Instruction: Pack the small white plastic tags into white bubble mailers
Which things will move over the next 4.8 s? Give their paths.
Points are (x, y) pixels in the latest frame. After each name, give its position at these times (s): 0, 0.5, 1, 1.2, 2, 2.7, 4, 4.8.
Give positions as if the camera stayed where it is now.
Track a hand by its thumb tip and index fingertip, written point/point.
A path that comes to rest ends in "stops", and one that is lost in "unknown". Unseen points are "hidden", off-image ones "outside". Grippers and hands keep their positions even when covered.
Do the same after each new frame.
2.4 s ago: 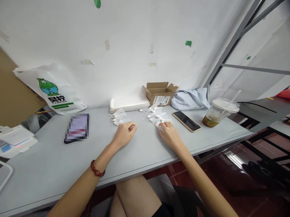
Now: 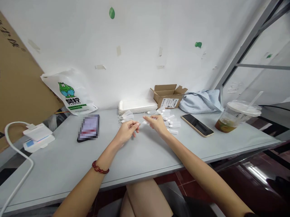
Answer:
small white plastic tag: (145, 122) (145, 122) (145, 122) (145, 122) (142, 125) (143, 124) (128, 125) hidden
left hand: (141, 123)/(140, 126) (142, 122)/(140, 126) (142, 122)/(139, 126) (141, 123)/(139, 126) (141, 126)/(138, 129) (140, 126)/(139, 127) (122, 122)/(125, 121) (132, 129)/(136, 125)
right hand: (143, 115)/(152, 124) (144, 115)/(152, 124) (144, 115)/(153, 124) (144, 114)/(152, 124) (141, 118)/(148, 127) (143, 114)/(150, 126) (157, 110)/(160, 118) (150, 129)/(150, 130)

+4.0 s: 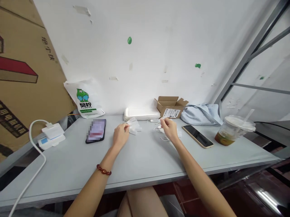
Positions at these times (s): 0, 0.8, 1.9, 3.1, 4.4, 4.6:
left hand: (127, 128)/(130, 127) (136, 135)/(140, 132) (143, 131)/(141, 133) (142, 131)/(141, 135) stops
right hand: (161, 119)/(162, 127) (153, 137)/(153, 137) (150, 126)/(150, 131) (148, 129)/(147, 134) stops

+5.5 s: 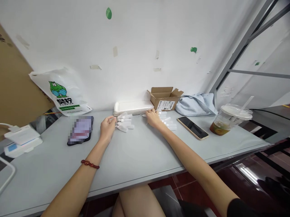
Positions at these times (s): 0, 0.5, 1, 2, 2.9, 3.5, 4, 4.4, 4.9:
small white plastic tag: (145, 115) (138, 119) (135, 122) (132, 124) stops
left hand: (116, 117)/(114, 116) (124, 119)/(124, 117) (127, 121)/(128, 123) stops
right hand: (149, 118)/(146, 116) (140, 121)/(138, 119) (138, 125)/(135, 122) (137, 127)/(133, 123) (135, 127)/(132, 124) (135, 126)/(131, 124) (135, 126)/(132, 124) (135, 127)/(131, 124) (135, 126)/(130, 126)

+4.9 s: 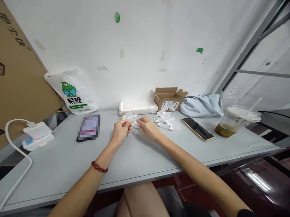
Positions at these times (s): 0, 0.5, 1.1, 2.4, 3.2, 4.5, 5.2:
small white plastic tag: hidden hidden hidden (145, 116) (139, 118) (137, 121) (136, 121)
right hand: (140, 125)/(134, 125) (139, 124)/(134, 123) (138, 125)/(134, 123) (149, 119)/(143, 115) (146, 121)/(139, 118) (143, 124)/(137, 121) (142, 124)/(136, 121)

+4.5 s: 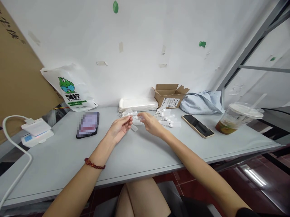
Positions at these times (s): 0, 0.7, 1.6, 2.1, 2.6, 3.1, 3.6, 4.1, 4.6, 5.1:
black smartphone with gold case: (198, 125) (198, 125) (198, 125) (187, 119) (196, 124) (197, 121) stops
small white plastic tag: (136, 118) (136, 117) (136, 118) (133, 127) (133, 127) (133, 127) (133, 127) hidden hidden hidden
small white plastic tag: hidden hidden hidden (174, 125) (174, 125) (174, 125) (163, 122) (140, 112) (138, 117) (140, 116)
left hand: (130, 117)/(132, 116) (130, 117)/(132, 117) (134, 117)/(133, 120) (125, 115)/(124, 116) (123, 116)/(124, 116) (123, 115)/(122, 115) (118, 114)/(121, 116) (130, 116)/(130, 115) (132, 116)/(133, 119) (134, 118)/(133, 122)
right hand: (143, 120)/(136, 117) (142, 120)/(136, 117) (141, 119)/(136, 118) (183, 119)/(187, 125) (186, 123)/(186, 125) (180, 118)/(179, 119) (163, 124)/(162, 121) (143, 112)/(143, 113) (140, 114)/(141, 120) (142, 112)/(143, 119)

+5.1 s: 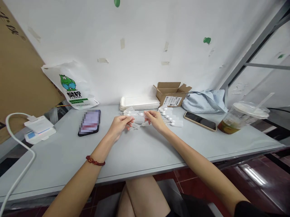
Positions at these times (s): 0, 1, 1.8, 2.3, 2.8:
small white plastic tag: (141, 115) (140, 118) (137, 119) (140, 120) (141, 118)
right hand: (144, 111)/(144, 118) (141, 114)/(143, 120) (138, 115)/(142, 123) (141, 115)/(145, 122) (142, 114)/(147, 122)

